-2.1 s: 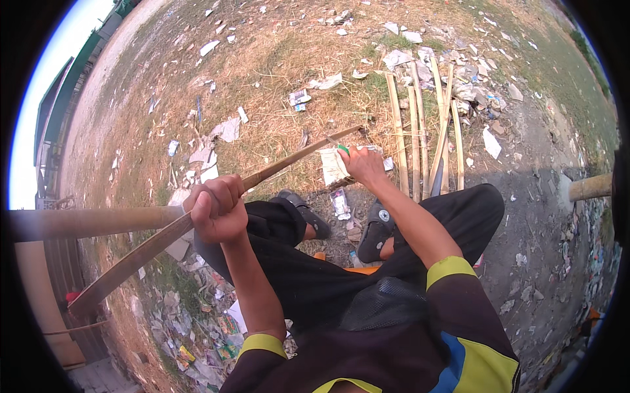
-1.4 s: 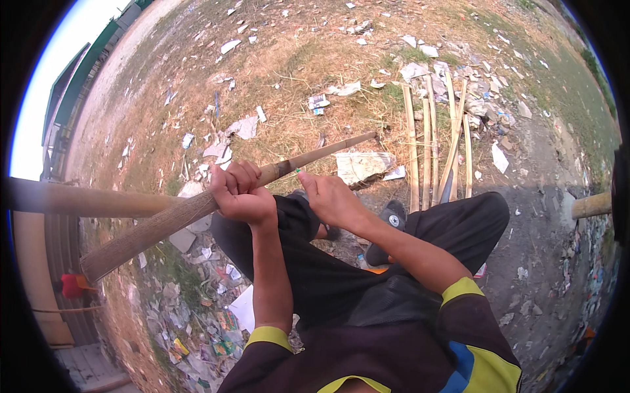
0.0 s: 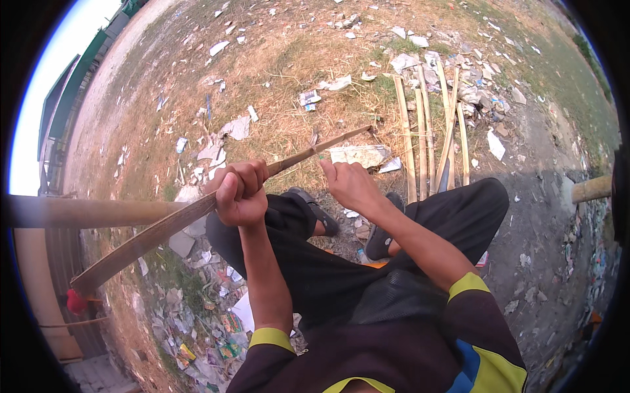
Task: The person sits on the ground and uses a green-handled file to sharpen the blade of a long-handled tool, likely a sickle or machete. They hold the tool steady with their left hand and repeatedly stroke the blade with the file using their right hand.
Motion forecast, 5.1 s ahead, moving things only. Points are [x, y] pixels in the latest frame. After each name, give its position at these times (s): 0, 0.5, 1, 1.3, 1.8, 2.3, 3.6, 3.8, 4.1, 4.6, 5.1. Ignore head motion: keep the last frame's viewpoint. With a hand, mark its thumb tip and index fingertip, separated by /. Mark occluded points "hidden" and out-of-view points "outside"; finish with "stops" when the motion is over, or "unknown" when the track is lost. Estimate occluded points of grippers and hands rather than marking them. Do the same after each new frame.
long brown bamboo strip: [258, 175] [269, 174] [269, 171] [263, 170] [263, 182] [265, 178] [269, 168] [271, 166] [273, 171] [276, 167] [253, 173]
small green-handled knife: [320, 160] [326, 156] [383, 159] [357, 142] [310, 168] [320, 166] [333, 149] [327, 155] [324, 157] [351, 143] [419, 152]
left hand: [228, 176]/[235, 197] [235, 180]/[240, 198] [234, 177]/[239, 198] [222, 171]/[233, 194] [245, 189]/[243, 202] [246, 191]/[242, 196] [232, 183]/[232, 192] [230, 180]/[230, 189] [233, 184]/[232, 191] [242, 187]/[235, 194] [223, 177]/[224, 192]
right hand: [324, 162]/[333, 176] [338, 151]/[347, 170] [381, 159]/[388, 171] [360, 145]/[366, 162] [319, 171]/[328, 184] [324, 169]/[334, 184] [335, 154]/[346, 176] [333, 156]/[344, 178] [334, 154]/[346, 173] [353, 142]/[363, 156] [395, 145]/[406, 149]

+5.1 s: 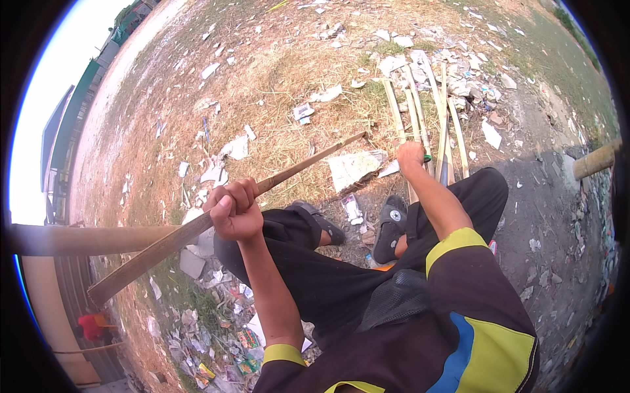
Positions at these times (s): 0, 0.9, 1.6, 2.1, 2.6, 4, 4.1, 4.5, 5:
long brown bamboo strip: [254, 191] [267, 189] [258, 186] [266, 183] [262, 180] [277, 184] stops
small green-handled knife: [417, 154] [304, 183] [316, 166] [318, 165] [325, 156] [304, 179] [305, 179] [317, 182] [333, 163]
left hand: [226, 197]/[228, 210] [235, 193]/[241, 211] [225, 192]/[231, 208] [231, 191]/[235, 208] [227, 193]/[232, 210] [245, 197]/[247, 215] [250, 199]/[250, 215] unknown
right hand: [393, 150]/[404, 153] [314, 186]/[318, 195] [315, 176]/[329, 189] [325, 166]/[332, 179] [331, 162]/[342, 172] [310, 183]/[321, 199] [312, 181]/[324, 199] [325, 184]/[334, 198] [337, 166]/[346, 183]

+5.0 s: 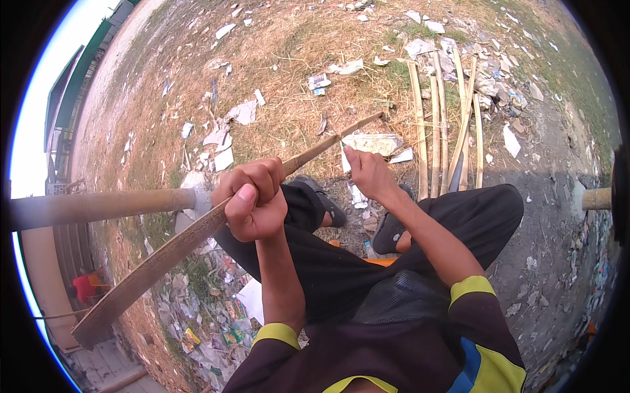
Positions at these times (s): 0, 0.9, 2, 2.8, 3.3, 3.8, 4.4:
long brown bamboo strip: [282, 171] [275, 180] [272, 180] [283, 181] [272, 171] [263, 175] [266, 175]
small green-handled knife: [344, 145] [364, 136] [324, 161] [354, 145] [389, 146] [300, 160] [314, 159]
left hand: [246, 193]/[245, 205] [234, 191]/[238, 208] [236, 198]/[238, 208] [242, 202]/[244, 211] [226, 191]/[230, 206] [212, 183]/[223, 204] [215, 186]/[224, 205]
right hand: [347, 150]/[354, 169] [365, 137]/[375, 148] [327, 165]/[339, 180] [354, 148]/[361, 165] [391, 149]/[397, 160] [311, 161]/[324, 186] [326, 163]/[332, 176]

